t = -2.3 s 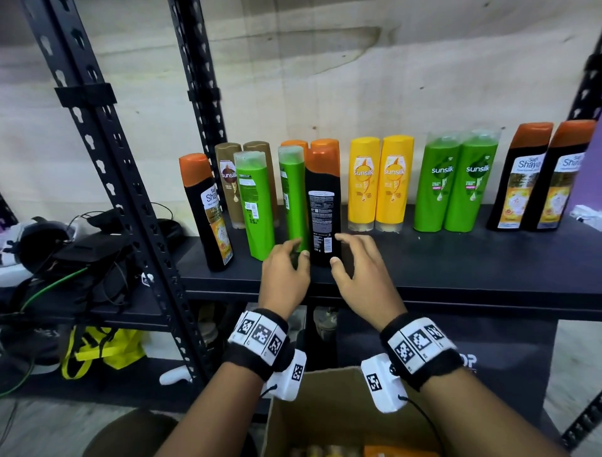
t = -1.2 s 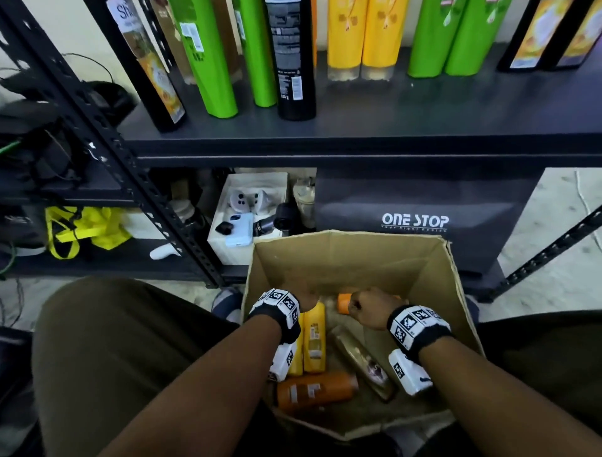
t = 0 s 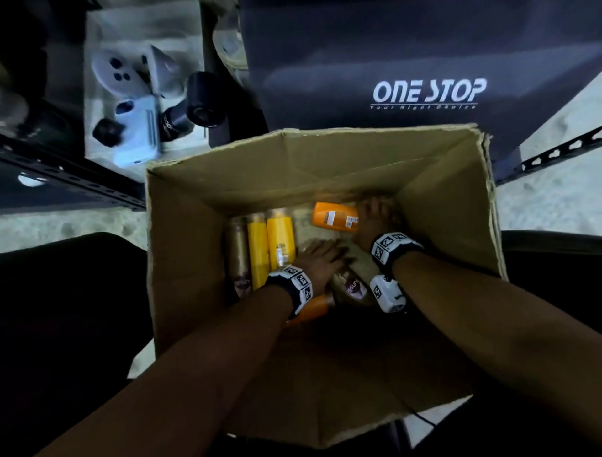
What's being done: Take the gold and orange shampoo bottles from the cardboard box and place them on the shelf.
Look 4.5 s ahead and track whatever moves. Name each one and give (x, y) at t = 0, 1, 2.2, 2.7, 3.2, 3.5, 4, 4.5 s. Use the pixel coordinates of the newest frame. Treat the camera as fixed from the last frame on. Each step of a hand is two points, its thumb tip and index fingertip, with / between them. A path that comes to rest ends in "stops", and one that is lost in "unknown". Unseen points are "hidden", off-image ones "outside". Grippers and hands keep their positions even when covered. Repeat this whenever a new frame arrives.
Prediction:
gold shampoo bottle: (348, 281) (347, 294) (306, 230) (288, 205) (290, 160) (280, 69) hidden hidden
orange shampoo bottle: (344, 218) (361, 229) (370, 251) (405, 377) (483, 371) hidden hidden hidden
left hand: (333, 287)/(347, 257) (330, 280)/(340, 259) (303, 263)/(284, 224) (309, 218)/(290, 189) (328, 175)/(305, 143) (345, 101)/(306, 58) unknown
right hand: (356, 238)/(361, 206) (355, 246)/(380, 215) (343, 225)/(354, 208) (351, 191)/(353, 192) (385, 123)/(376, 116) outside unknown

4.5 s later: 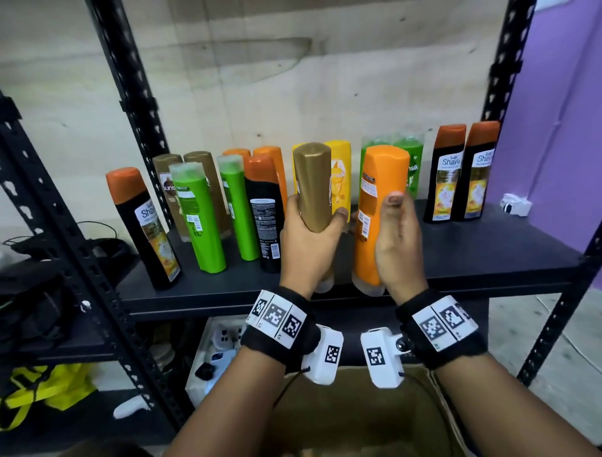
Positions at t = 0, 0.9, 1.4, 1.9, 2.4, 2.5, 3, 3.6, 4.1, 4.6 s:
gold shampoo bottle: (315, 207) (314, 208) (313, 204) (314, 204) (314, 199) (313, 198) (310, 194) (310, 195) (310, 202) (310, 202)
orange shampoo bottle: (378, 217) (354, 215) (350, 210) (350, 211) (344, 204) (345, 201) stops
left hand: (343, 209)/(319, 195) (333, 210)/(314, 200) (331, 200)/(304, 191) (325, 220)/(301, 202) (325, 220)/(299, 200) (324, 216)/(297, 198) (322, 214)/(296, 195) (322, 232)/(298, 205) (329, 279)/(327, 283) (301, 395)/(290, 391)
right hand: (397, 193)/(378, 184) (365, 207)/(361, 193) (355, 207)/(359, 194) (343, 221)/(364, 192) (334, 216)/(360, 183) (334, 213)/(360, 181) (333, 212)/(358, 181) (338, 224)/(358, 189) (346, 275)/(341, 278) (339, 385)/(340, 398)

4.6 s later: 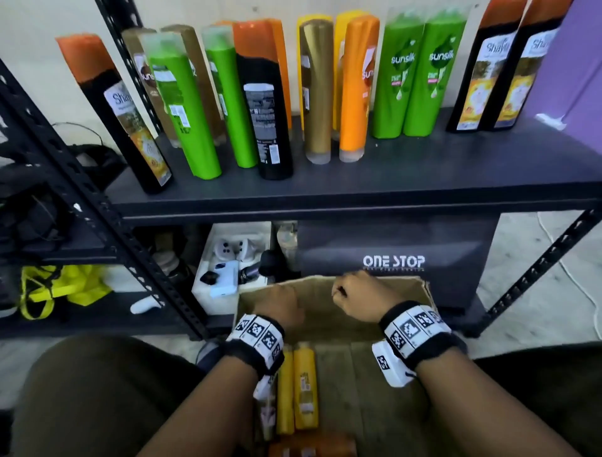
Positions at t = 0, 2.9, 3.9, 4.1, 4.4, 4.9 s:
gold shampoo bottle: (267, 413) (276, 370) (271, 338) (271, 338) (270, 337) (275, 329)
orange shampoo bottle: (312, 447) (329, 423) (341, 352) (340, 352) (343, 350) (333, 352)
left hand: (300, 299)/(289, 297) (281, 390)/(267, 391) (283, 339)/(262, 330) (287, 341)/(263, 332) (287, 340)/(262, 335) (292, 327)/(268, 322)
right hand: (336, 292)/(336, 303) (343, 428)/(340, 413) (335, 363)/(343, 342) (334, 363)/(341, 343) (337, 357)/(344, 344) (323, 343)/(328, 335)

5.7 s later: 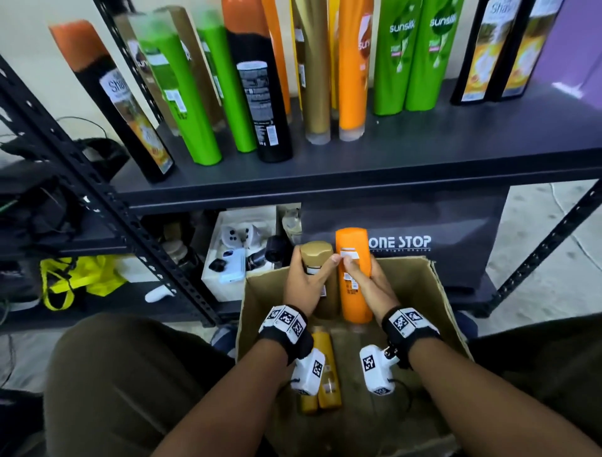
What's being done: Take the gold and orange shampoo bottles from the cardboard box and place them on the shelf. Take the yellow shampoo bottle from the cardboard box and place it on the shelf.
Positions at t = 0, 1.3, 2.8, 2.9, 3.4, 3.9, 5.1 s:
gold shampoo bottle: (320, 276) (370, 103) (401, 84) (399, 85) (403, 70) (402, 55) (403, 64)
orange shampoo bottle: (355, 275) (452, 88) (467, 81) (466, 81) (453, 67) (444, 59) (445, 59)
left hand: (336, 256)/(323, 250) (417, 16)/(384, 11) (417, 95)/(397, 75) (415, 97)/(396, 77) (422, 83)/(395, 73) (419, 74)/(387, 67) (367, 182)/(369, 180)
right hand: (345, 257)/(345, 251) (479, 36)/(473, 28) (475, 97)/(474, 81) (474, 96)/(473, 82) (453, 85)/(463, 70) (436, 80)/(455, 73) (395, 183)/(392, 187)

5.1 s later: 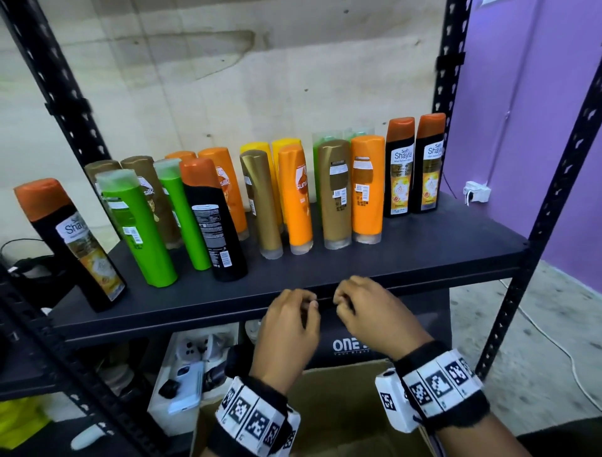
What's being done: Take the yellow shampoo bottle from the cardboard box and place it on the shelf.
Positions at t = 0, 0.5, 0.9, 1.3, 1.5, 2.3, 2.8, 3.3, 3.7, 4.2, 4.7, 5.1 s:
left hand: (314, 302)/(316, 298) (279, 395)/(271, 398) outside outside outside outside outside outside outside outside/(266, 451) outside outside
right hand: (340, 300)/(339, 303) (312, 391)/(319, 404) outside outside outside outside outside outside outside/(327, 453) outside outside outside/(327, 456)

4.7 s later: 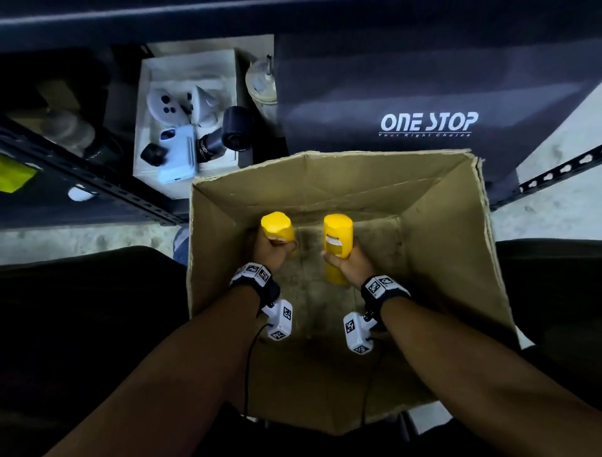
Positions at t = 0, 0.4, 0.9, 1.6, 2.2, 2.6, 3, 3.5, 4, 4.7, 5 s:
yellow shampoo bottle: (278, 234) (296, 247) (298, 236) (310, 174) outside hidden hidden outside outside outside outside
yellow shampoo bottle: (337, 246) (340, 247) (347, 238) (387, 175) outside hidden hidden hidden hidden outside outside
left hand: (294, 246)/(275, 229) (314, 241)/(295, 237) (321, 224)/(289, 217) (351, 164)/(331, 147) outside unknown
right hand: (321, 254)/(336, 243) (329, 238)/(343, 235) (335, 225)/(351, 220) (392, 152)/(387, 148) unknown

